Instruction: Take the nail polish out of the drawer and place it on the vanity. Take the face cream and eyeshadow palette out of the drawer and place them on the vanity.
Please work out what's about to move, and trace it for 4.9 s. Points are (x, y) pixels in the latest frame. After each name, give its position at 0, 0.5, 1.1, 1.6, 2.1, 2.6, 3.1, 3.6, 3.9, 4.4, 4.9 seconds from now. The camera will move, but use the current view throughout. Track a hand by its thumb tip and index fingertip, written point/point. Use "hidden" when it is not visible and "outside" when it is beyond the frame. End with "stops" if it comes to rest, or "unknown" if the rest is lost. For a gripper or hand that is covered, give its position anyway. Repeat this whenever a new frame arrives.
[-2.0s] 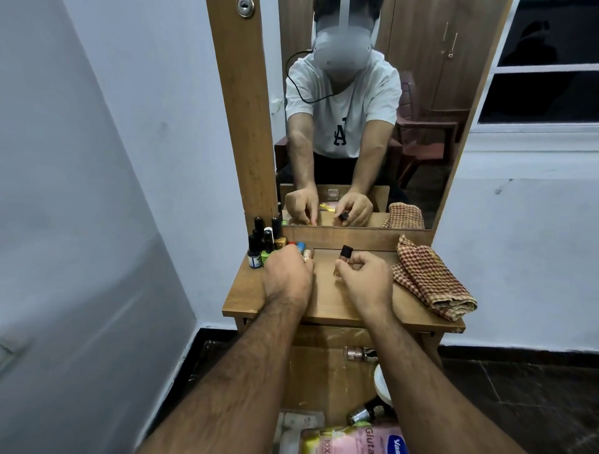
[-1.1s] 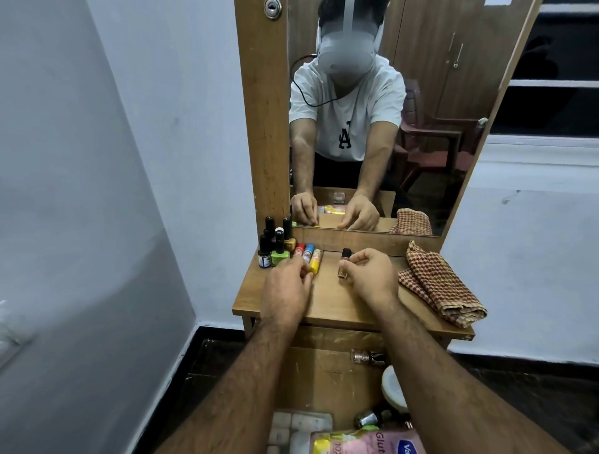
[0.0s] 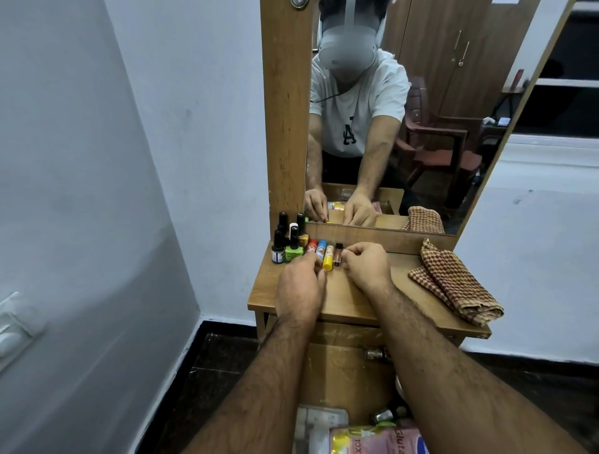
round white jar: (400, 387) (400, 387) (400, 387) (409, 385) (372, 379) (349, 369) (342, 335) (330, 298) (310, 289) (300, 280) (299, 279)
left hand: (325, 265)/(316, 252) (348, 320)/(346, 315) (349, 382)/(353, 382) (344, 380)/(348, 380) (360, 365)/(357, 370) (338, 359)/(336, 360) (328, 336)/(330, 318) (314, 301)/(313, 286) (299, 289)/(297, 278) (280, 272)/(276, 265) (383, 363)/(385, 357)
right hand: (344, 251)/(340, 255) (408, 291)/(402, 295) (432, 369)/(421, 353) (411, 392)/(404, 353) (367, 396)/(369, 325) (367, 392)/(368, 336) (362, 349)/(361, 328) (351, 316)/(344, 298) (327, 297)/(324, 277) (320, 286)/(316, 264) (419, 332)/(416, 328)

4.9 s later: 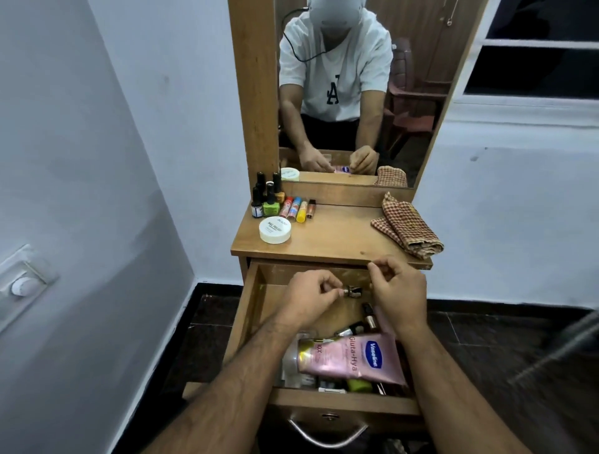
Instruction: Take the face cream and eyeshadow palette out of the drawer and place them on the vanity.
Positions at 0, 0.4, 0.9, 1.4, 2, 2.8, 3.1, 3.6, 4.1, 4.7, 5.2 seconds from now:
silver glitter nail polish with dark cap: (350, 330) (353, 325) (336, 299) (324, 284) (329, 245) (324, 198) stops
bronze glitter nail polish with dark cap: (370, 316) (370, 316) (370, 316) (359, 312) (360, 257) (336, 199) stops
left hand: (342, 290)/(344, 286) (359, 331)/(349, 322) (346, 307)/(335, 302) (331, 288)/(323, 284) (336, 245)/(328, 239) (326, 197)/(324, 191) (327, 198)/(319, 195) (325, 201)/(315, 196) (321, 200)/(312, 196) (358, 282)/(358, 278) (343, 308)/(340, 297)
right hand: (372, 265)/(369, 262) (376, 277)/(371, 277) (375, 297)/(367, 297) (366, 311)/(367, 305) (353, 263)/(354, 254) (334, 202)/(336, 196) (333, 198)/(336, 194) (329, 202)/(335, 199) (341, 202)/(346, 194) (389, 251)/(386, 255) (375, 266)/(372, 274)

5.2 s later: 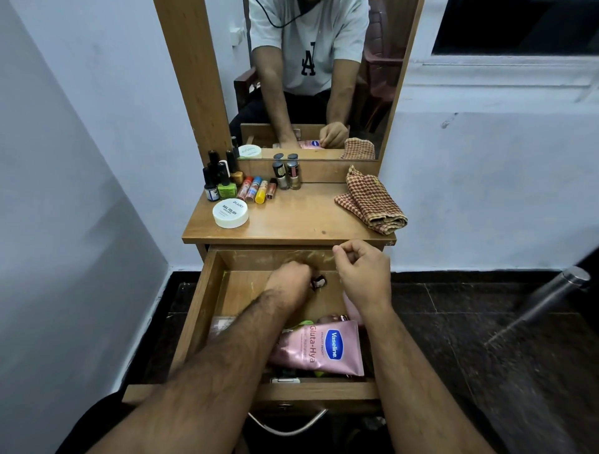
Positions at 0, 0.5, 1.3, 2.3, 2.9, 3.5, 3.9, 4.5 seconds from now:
rose glitter nail polish with patterned cap: (316, 283) (264, 269) (254, 267) (252, 263) (253, 265) (253, 265) (252, 265) (258, 264)
pink Vaseline lotion tube: (314, 347) (314, 347) (329, 298) (299, 298) stops
small spray bottle with black nozzle: hidden hidden (295, 373) hidden hidden (288, 365) (298, 316) (312, 272)
left hand: (309, 290)/(307, 278) (268, 276)/(261, 265) (260, 272)/(252, 262) (260, 269)/(251, 262) (261, 271)/(254, 264) (261, 271)/(253, 263) (261, 270)/(252, 263) (264, 271)/(255, 257)
right hand: (337, 245)/(334, 254) (289, 326)/(297, 322) (319, 281)/(331, 280) (296, 358)/(287, 357) (303, 359)/(290, 370) (293, 366)/(279, 365) (310, 316)/(295, 298) (318, 285)/(312, 269)

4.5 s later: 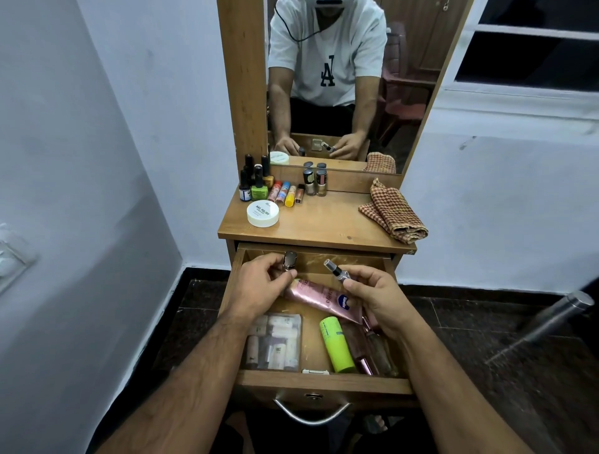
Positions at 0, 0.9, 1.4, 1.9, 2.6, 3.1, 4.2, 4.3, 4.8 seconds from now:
rose glitter nail polish with patterned cap: (287, 262) (308, 205) (313, 187) stops
small spray bottle with black nozzle: (339, 272) (343, 205) (326, 189) (322, 187) (320, 186) stops
pink bottle with white cap: (370, 293) (370, 293) (370, 293) (370, 293) (370, 293) (370, 293) (374, 289) (365, 290) (361, 283)
left hand: (293, 269)/(284, 256) (317, 211)/(303, 196) (317, 192)/(309, 190) (314, 190)/(304, 188) (313, 190)/(302, 187) (322, 229)/(319, 227) (324, 328)/(343, 326) (325, 331)/(345, 328) (323, 348)/(342, 333)
right hand: (343, 286)/(338, 271) (337, 209)/(342, 196) (325, 193)/(325, 183) (324, 193)/(323, 177) (320, 195)/(325, 188) (343, 219)/(347, 216) (370, 306)/(369, 278) (361, 309)/(362, 282) (356, 297)/(361, 291)

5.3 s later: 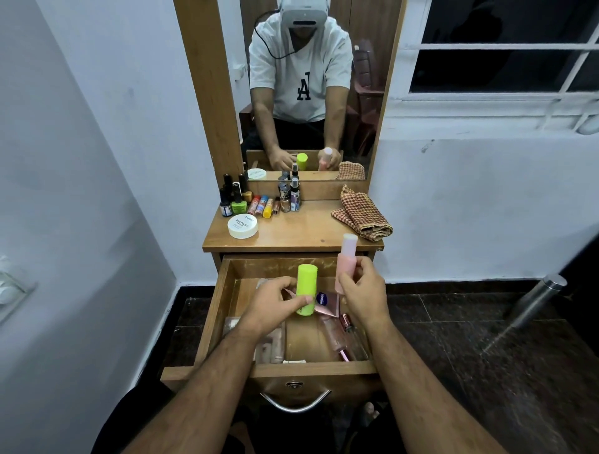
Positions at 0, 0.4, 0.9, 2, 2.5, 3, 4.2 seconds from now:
neon green cylindrical bottle: (306, 289) (292, 274) (286, 210) (299, 211) (299, 210) (303, 203) (306, 190)
pink bottle with white cap: (345, 264) (339, 262) (324, 217) (307, 180) (306, 173) stops
left hand: (313, 300)/(306, 291) (298, 281)/(292, 271) (293, 216)/(280, 203) (303, 216)/(291, 203) (304, 216)/(294, 204) (292, 211)/(295, 203) (288, 228)/(292, 216)
right hand: (341, 271)/(346, 266) (335, 274)/(340, 261) (321, 233)/(327, 220) (313, 197)/(315, 187) (321, 198)/(315, 191) (301, 214)/(308, 208) (319, 217)/(321, 213)

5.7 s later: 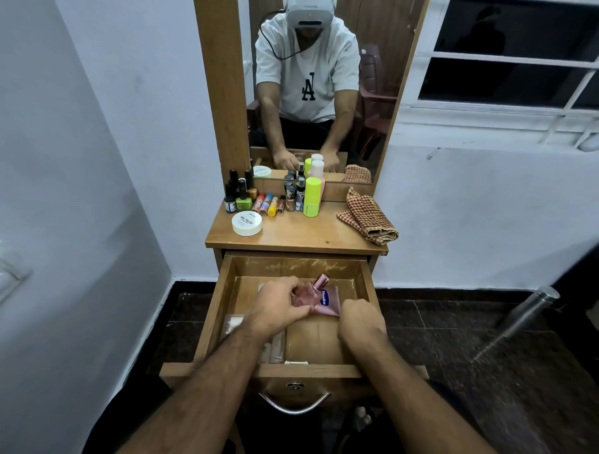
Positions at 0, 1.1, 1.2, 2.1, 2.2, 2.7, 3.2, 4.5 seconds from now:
pink Vaseline lotion tube: (316, 301) (316, 301) (316, 301) (316, 301) (316, 301) (316, 301) (316, 301) (286, 298)
pink perfume bottle with metallic cap: (308, 291) (311, 210) (309, 207) (307, 210) (310, 209) (327, 209) (330, 201) (330, 199)
clear perfume bottle with metallic pink cap: hidden (343, 193) (341, 186) (328, 185) (331, 177) stops
left hand: (314, 306)/(307, 290) (319, 216)/(306, 204) (317, 213)/(303, 202) (314, 216)/(302, 204) (317, 215)/(304, 202) (323, 202)/(324, 205) (306, 221)/(307, 212) (256, 302)/(261, 300)
right hand: (346, 321)/(345, 317) (338, 192)/(346, 185) (337, 187)/(345, 181) (339, 185)/(343, 179) (343, 186)/(339, 183) (321, 217)/(325, 213) (334, 209)/(332, 207) (289, 305)/(291, 311)

